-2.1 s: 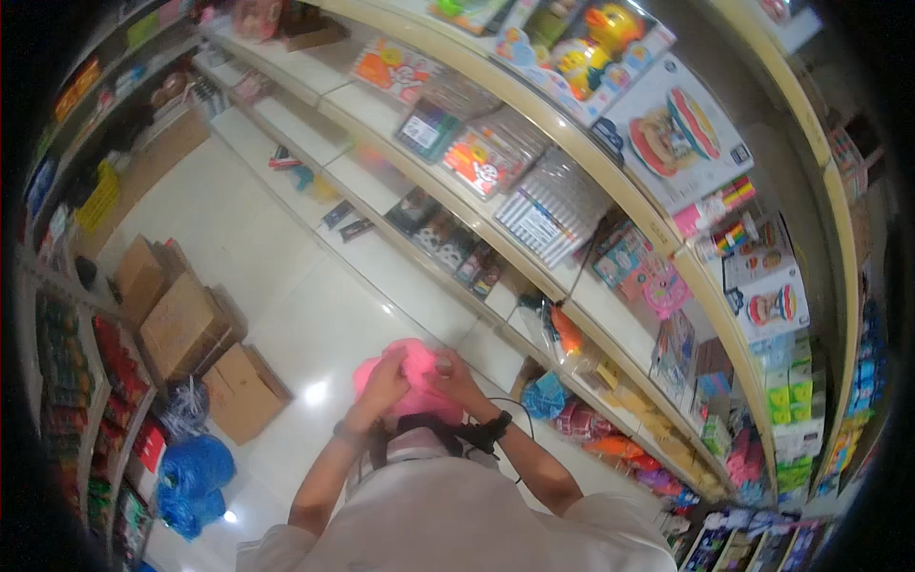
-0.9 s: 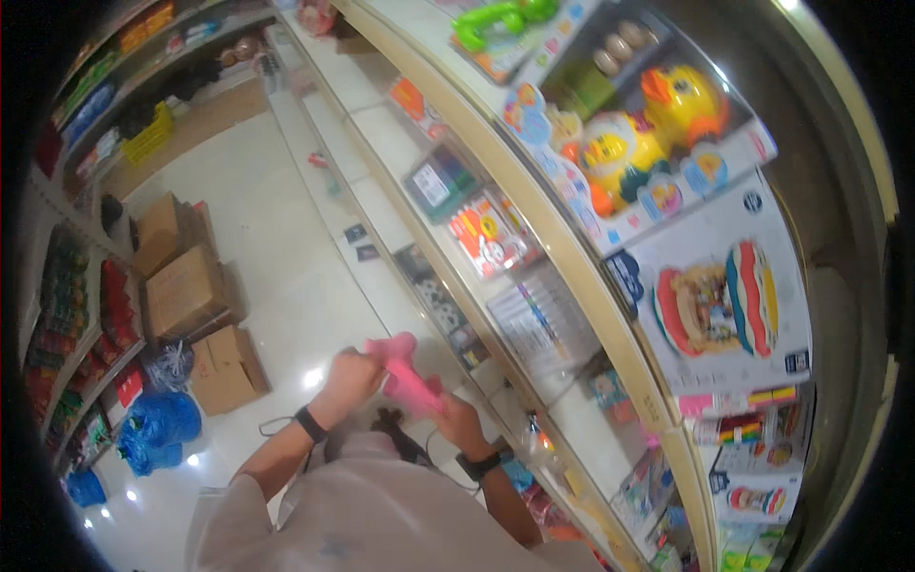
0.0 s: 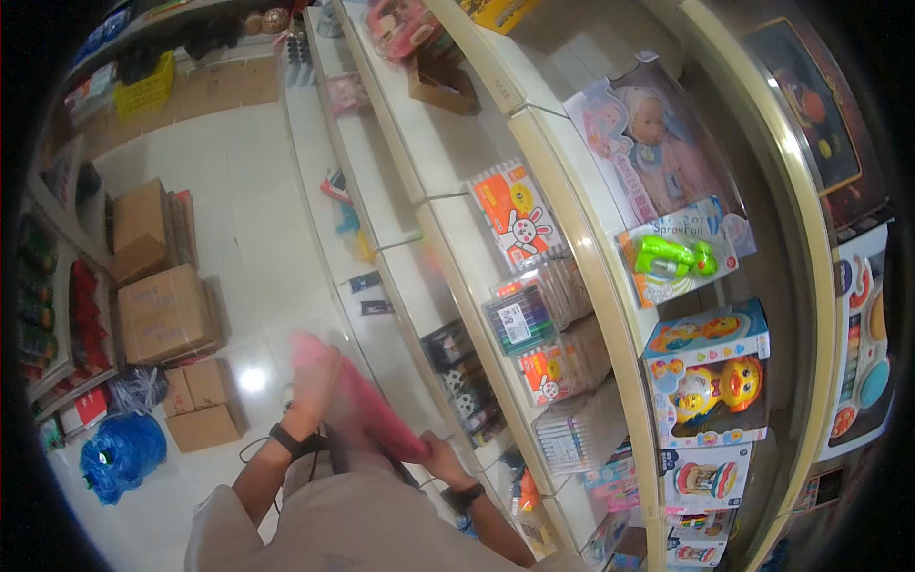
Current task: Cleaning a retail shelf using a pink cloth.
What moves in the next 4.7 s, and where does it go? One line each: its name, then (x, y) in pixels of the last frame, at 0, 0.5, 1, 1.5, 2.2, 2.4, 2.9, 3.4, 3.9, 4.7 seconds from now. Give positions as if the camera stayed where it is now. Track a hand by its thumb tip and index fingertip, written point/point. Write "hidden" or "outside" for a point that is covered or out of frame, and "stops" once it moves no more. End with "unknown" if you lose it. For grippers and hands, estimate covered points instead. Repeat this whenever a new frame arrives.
pink cloth: (365, 403) (376, 357) (410, 270) (434, 192) (431, 198) (432, 202) (437, 231) (419, 185) (393, 123) (401, 158)
left hand: (341, 357)/(335, 359) (329, 270)/(326, 274) (368, 153)/(367, 152) (420, 174)/(431, 156) (417, 172)/(407, 146) (415, 174)/(421, 156) (420, 198)/(427, 180) (412, 159)/(393, 139) (389, 99)/(371, 84) (388, 120)/(365, 122)
right hand: (414, 447)/(421, 440) (422, 418)/(430, 412) (479, 335)/(483, 332) (429, 240)/(457, 222) (417, 259)/(447, 230) (424, 265)/(450, 239) (436, 293)/(461, 274) (413, 230)/(435, 205) (395, 154)/(406, 137) (411, 203)/(418, 185)

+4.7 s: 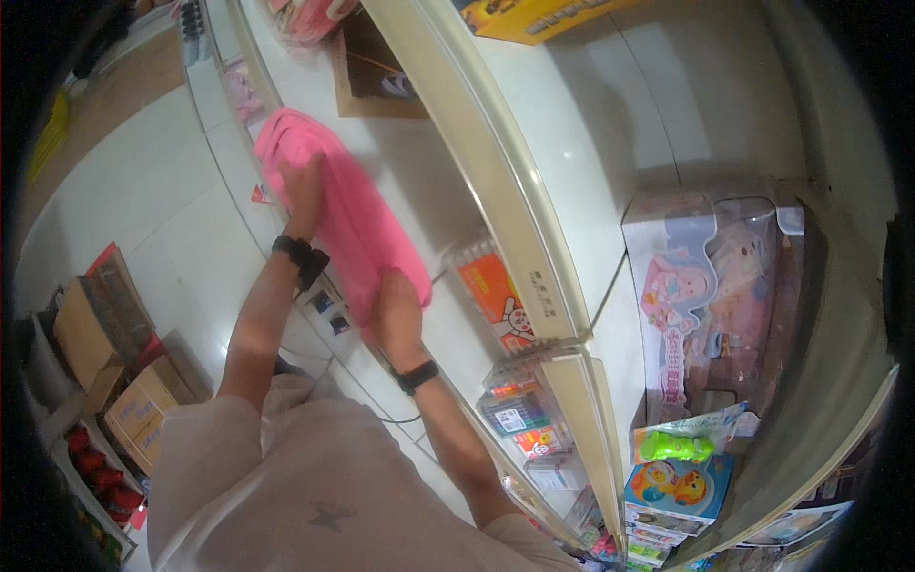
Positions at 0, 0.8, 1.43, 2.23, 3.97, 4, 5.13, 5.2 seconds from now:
pink cloth: (350, 217) (324, 151) (335, 181) (376, 298) (430, 338) (431, 340) (411, 314) (411, 319)
left hand: (319, 149)/(287, 147) (312, 114)/(311, 111) (314, 129)/(318, 138) (343, 247)/(346, 244) (418, 374)/(440, 362) (416, 375)/(437, 362) (388, 338)/(412, 319) (389, 341)/(410, 322)
right hand: (379, 297)/(383, 270) (319, 200)/(329, 180) (339, 235)/(351, 208) (470, 338)/(471, 332) (414, 363)/(425, 371) (415, 364)/(425, 370) (388, 331)/(389, 323) (397, 338)/(399, 329)

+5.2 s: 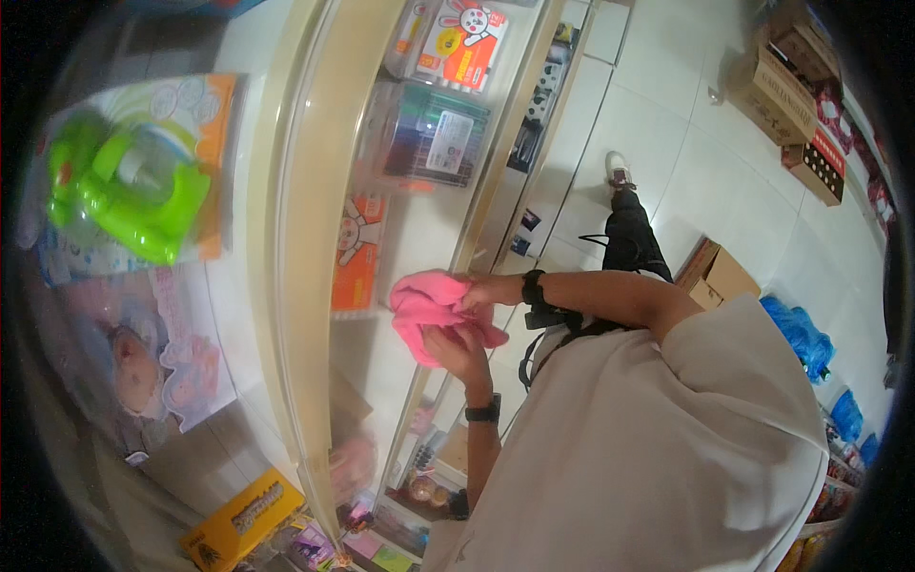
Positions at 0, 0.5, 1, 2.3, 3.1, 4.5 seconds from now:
pink cloth: (433, 309) (457, 270) (435, 311) (299, 98) (280, 430) (314, 183)
left hand: (462, 319)/(435, 311) (450, 280)/(428, 294) (438, 323)/(427, 321) (386, 175)/(232, 160) (330, 452)/(274, 472) (473, 265)/(399, 271)
right hand: (459, 303)/(451, 303) (488, 229)/(490, 227) (475, 319)/(467, 316) (327, 194)/(293, 137) (317, 428)/(305, 421) (329, 223)/(263, 206)

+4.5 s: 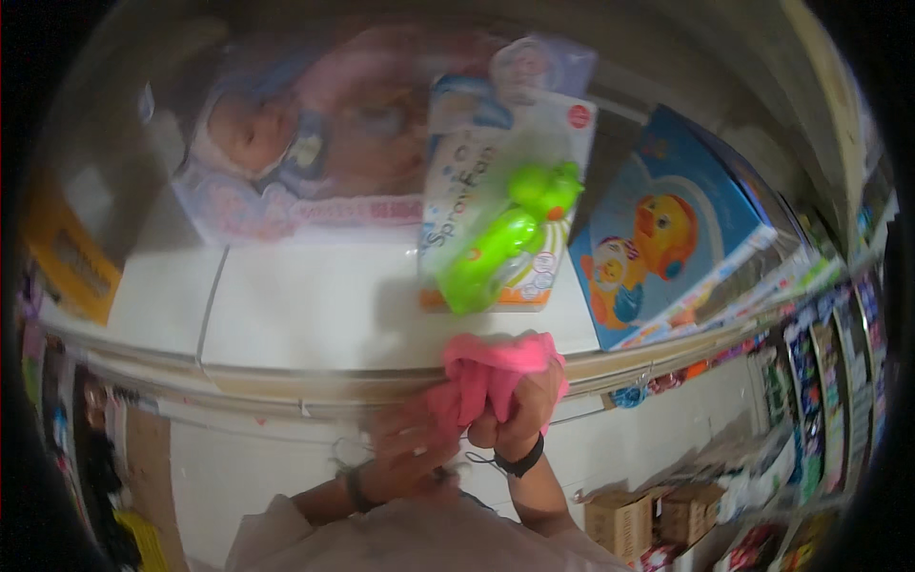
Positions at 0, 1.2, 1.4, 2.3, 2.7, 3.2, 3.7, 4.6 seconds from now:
pink cloth: (493, 369) (440, 380) (382, 384) (187, 369) (181, 373) (216, 358) (349, 373) (487, 469)
left hand: (466, 457)/(462, 432) (374, 400)/(362, 361) (334, 400)/(317, 362) (212, 374)/(220, 362) (208, 371)/(215, 355) (262, 399)/(264, 367) (377, 407)/(384, 378) (490, 509)/(476, 441)
right hand: (478, 389)/(489, 355) (429, 395)/(454, 353) (369, 394)/(384, 359) (151, 367)/(156, 365) (141, 365)/(151, 360) (181, 391)/(171, 380) (318, 416)/(319, 400) (462, 514)/(491, 462)

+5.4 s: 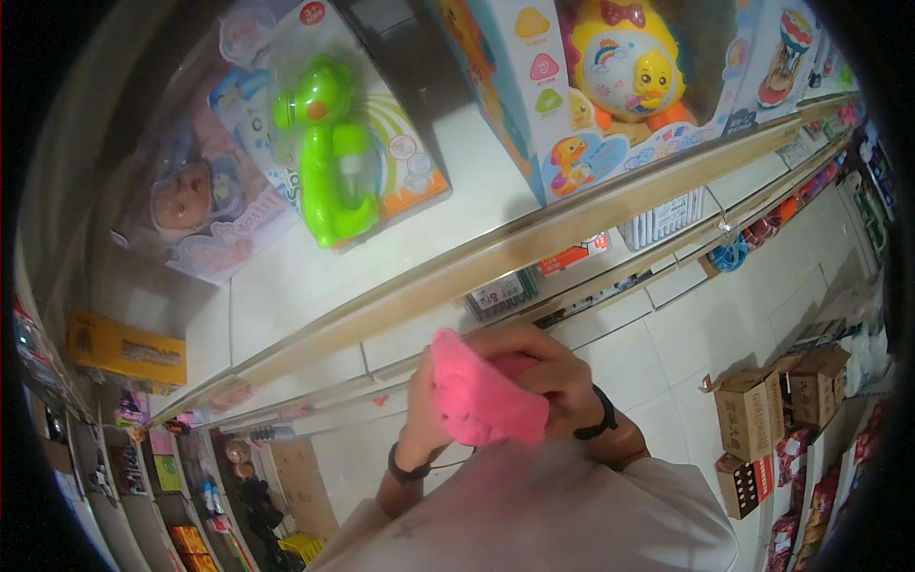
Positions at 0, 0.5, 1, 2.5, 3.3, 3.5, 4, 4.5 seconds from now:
pink cloth: (479, 398) (517, 289) (456, 304) (317, 444) (361, 508) (336, 492) (218, 357) (267, 336)
left hand: (494, 408)/(471, 359) (503, 328)/(481, 274) (435, 354)/(442, 314) (303, 441)/(299, 427) (290, 511)/(281, 507) (251, 493)/(247, 485) (178, 372)/(154, 359) (260, 366)/(252, 349)
right hand: (507, 440)/(493, 402) (500, 358)/(545, 326) (454, 371)/(484, 339) (333, 444)/(323, 435) (437, 483)/(438, 473) (436, 466)/(434, 457) (225, 355)/(207, 334) (287, 343)/(277, 336)

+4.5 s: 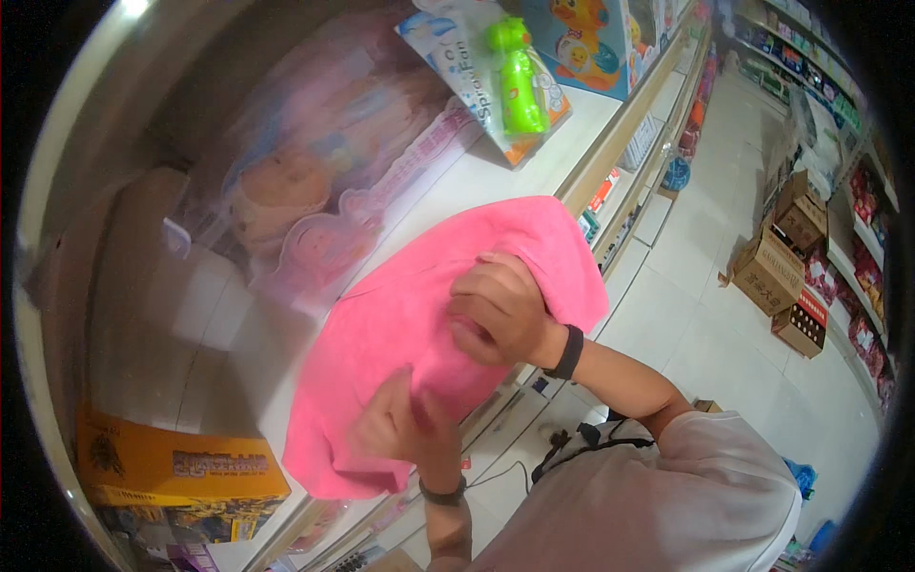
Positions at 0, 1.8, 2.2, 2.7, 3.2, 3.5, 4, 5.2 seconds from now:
pink cloth: (429, 326) (485, 245) (400, 347) (419, 335) (434, 321) (496, 247) (517, 227) (439, 311)
left hand: (425, 377)/(401, 367) (533, 288)/(500, 252) (449, 383)/(426, 346) (454, 383)/(431, 345) (459, 376)/(425, 360) (485, 335)/(442, 335) (521, 265)/(489, 263) (498, 384)/(447, 352)
right hand: (458, 320)/(455, 304) (522, 256)/(519, 232) (449, 347)/(444, 334) (448, 342)/(445, 331) (452, 366)/(437, 333) (492, 318)/(476, 293) (544, 241)/(529, 214) (466, 351)/(459, 332)

